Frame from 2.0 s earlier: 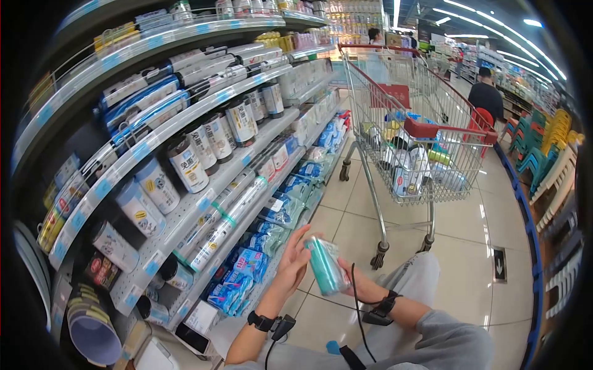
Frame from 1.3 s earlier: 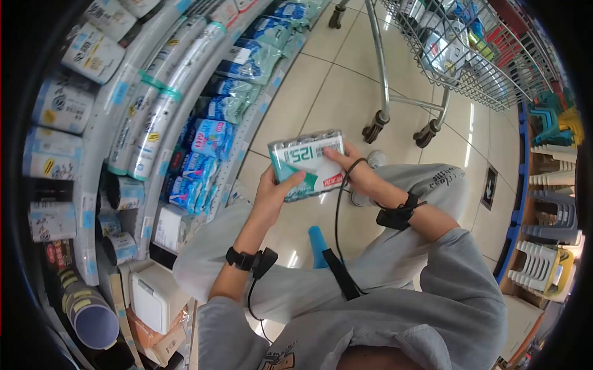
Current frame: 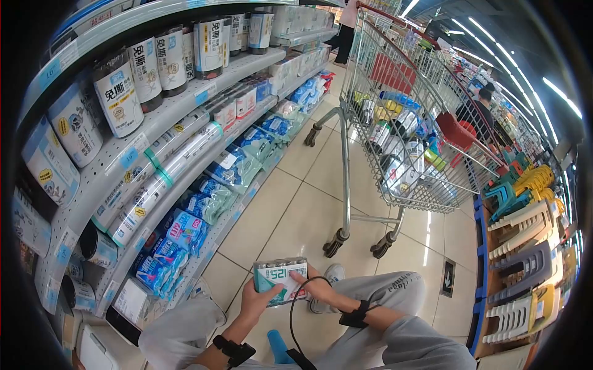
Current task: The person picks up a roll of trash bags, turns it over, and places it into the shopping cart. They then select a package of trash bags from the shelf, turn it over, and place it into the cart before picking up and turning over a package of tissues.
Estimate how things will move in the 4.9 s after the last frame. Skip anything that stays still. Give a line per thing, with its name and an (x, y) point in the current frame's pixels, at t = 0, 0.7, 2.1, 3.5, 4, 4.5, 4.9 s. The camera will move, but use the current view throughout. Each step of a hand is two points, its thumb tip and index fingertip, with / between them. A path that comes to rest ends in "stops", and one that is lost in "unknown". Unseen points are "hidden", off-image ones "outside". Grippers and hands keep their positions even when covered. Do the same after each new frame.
green and white pack of trash bag rolls: (282, 280) (275, 280) (316, 268) (288, 291) (288, 285) (280, 287) (281, 288)
metal shopping cart with red trim: (408, 139) (408, 139) (415, 158) (364, 206) (347, 248) stops
left hand: (281, 286)/(275, 277) (249, 269)/(264, 271) (411, 163)/(404, 166) (261, 155)/(260, 153) (255, 233)/(237, 207) (273, 290)/(268, 279) (269, 298)/(265, 275)
right hand: (292, 273)/(292, 268) (287, 271)/(284, 264) (333, 255)/(315, 262) (302, 273)/(289, 281) (305, 270)/(291, 276) (303, 272)/(293, 267) (311, 258)/(284, 266)

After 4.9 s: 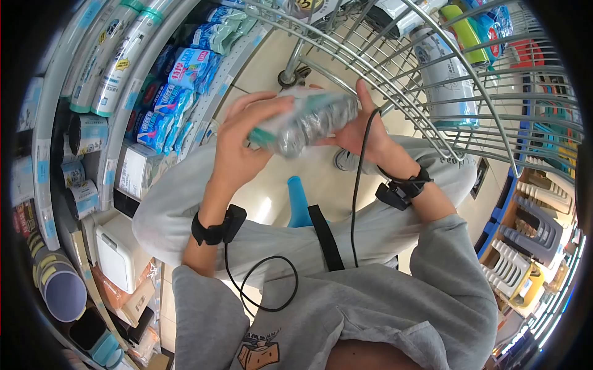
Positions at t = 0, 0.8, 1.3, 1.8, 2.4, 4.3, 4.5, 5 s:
green and white pack of trash bag rolls: (304, 120) (298, 122) (303, 138) (293, 120) (298, 122) stops
left hand: (284, 136)/(278, 97) (274, 116)/(282, 114) (276, 123)/(277, 118) (285, 122)/(278, 106) (275, 113)/(280, 105) (293, 140)/(289, 106) (293, 140)/(288, 106) (295, 140)/(285, 110)
right hand: (354, 81)/(312, 90) (322, 130)/(327, 83) (323, 142)/(317, 99) (337, 103)/(329, 78) (326, 119)/(322, 94) (326, 136)/(316, 103) (326, 135)/(317, 101) (320, 134)/(316, 98)

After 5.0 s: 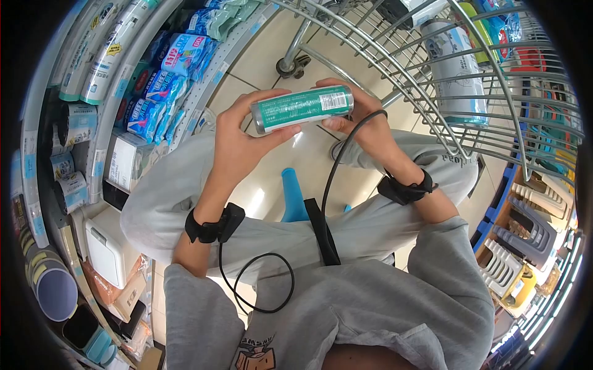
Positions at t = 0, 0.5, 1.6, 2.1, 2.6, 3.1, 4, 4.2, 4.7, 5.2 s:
green and white pack of trash bag rolls: (302, 108) (303, 109) (303, 109) (303, 110) (303, 110) (303, 110) (301, 116) (300, 117) (300, 121) (299, 123)
left hand: (295, 130)/(285, 97) (292, 127)/(284, 94) (291, 128)/(285, 95) (292, 128)/(286, 96) (292, 128)/(286, 95) (292, 128)/(286, 95) (287, 130)/(291, 103) (291, 131)/(292, 104) (293, 134)/(297, 107) (298, 139)/(304, 107)
right hand: (324, 125)/(320, 86) (323, 124)/(320, 86) (322, 125)/(320, 86) (321, 125)/(319, 85) (322, 124)/(319, 86) (321, 124)/(319, 86) (316, 132)/(313, 101) (315, 134)/(311, 102) (312, 139)/(307, 106) (311, 143)/(307, 108)

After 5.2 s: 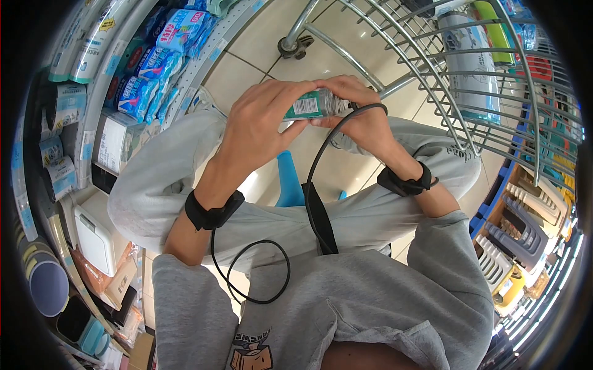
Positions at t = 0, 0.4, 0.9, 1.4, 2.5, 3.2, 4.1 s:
green and white pack of trash bag rolls: (306, 103) (304, 79) (320, 84) (321, 80) (319, 75) (321, 84) (322, 81)
left hand: (303, 119)/(313, 85) (289, 101)/(284, 54) (294, 110)/(288, 53) (292, 108)/(260, 37) (286, 94)/(258, 51) (290, 104)/(264, 57) (292, 101)/(266, 52)
right hand: (317, 125)/(314, 88) (347, 85)/(341, 52) (374, 77)/(333, 54) (369, 96)/(352, 43) (371, 84)/(358, 40) (367, 87)/(351, 49) (367, 84)/(349, 50)

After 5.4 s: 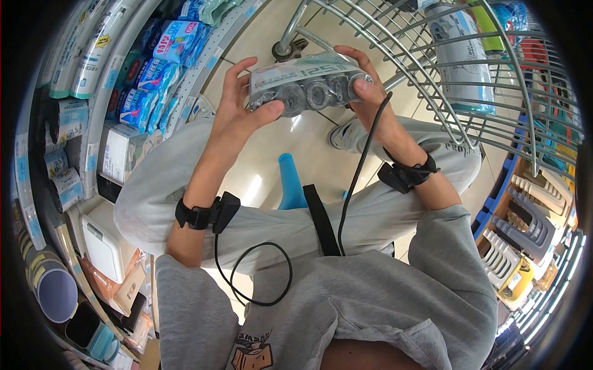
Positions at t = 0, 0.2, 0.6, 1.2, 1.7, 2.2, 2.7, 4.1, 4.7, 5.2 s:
green and white pack of trash bag rolls: (309, 85) (309, 86) (311, 88) (311, 86) (315, 100) (313, 98) (315, 100) (311, 104) (314, 106) (231, 60)
left hand: (282, 105)/(258, 59) (281, 103)/(258, 56) (286, 111)/(257, 58) (286, 107)/(264, 62) (302, 141)/(279, 62) (291, 140)/(294, 64) (294, 141)/(303, 67) (291, 143)/(300, 84) (293, 146)/(298, 76) (253, 134)/(153, 28)
right hand: (355, 83)/(338, 50) (353, 83)/(338, 51) (357, 84)/(341, 52) (355, 80)/(336, 56) (380, 75)/(343, 46) (330, 82)/(335, 61) (328, 83)/(334, 60) (324, 93)/(327, 64) (324, 86)/(321, 62) (373, 65)/(346, 44)

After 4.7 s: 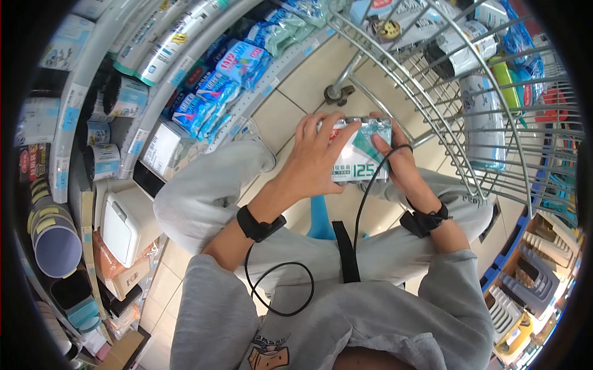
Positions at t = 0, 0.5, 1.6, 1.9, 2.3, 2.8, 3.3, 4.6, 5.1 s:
green and white pack of trash bag rolls: (355, 150) (298, 96) (483, 106) stops
metal shopping cart with red trim: (454, 79) (454, 79) (491, 70) (465, 69) stops
left hand: (340, 181)/(357, 124) (332, 162)/(282, 59) unknown
right hand: (374, 136)/(373, 115) (415, 125)/(396, 103) (405, 137)/(384, 127) (410, 137)/(382, 130) (392, 134)/(361, 139) (398, 135)/(366, 142) (390, 136)/(362, 148) (411, 128)/(401, 102) (418, 118)/(394, 103)

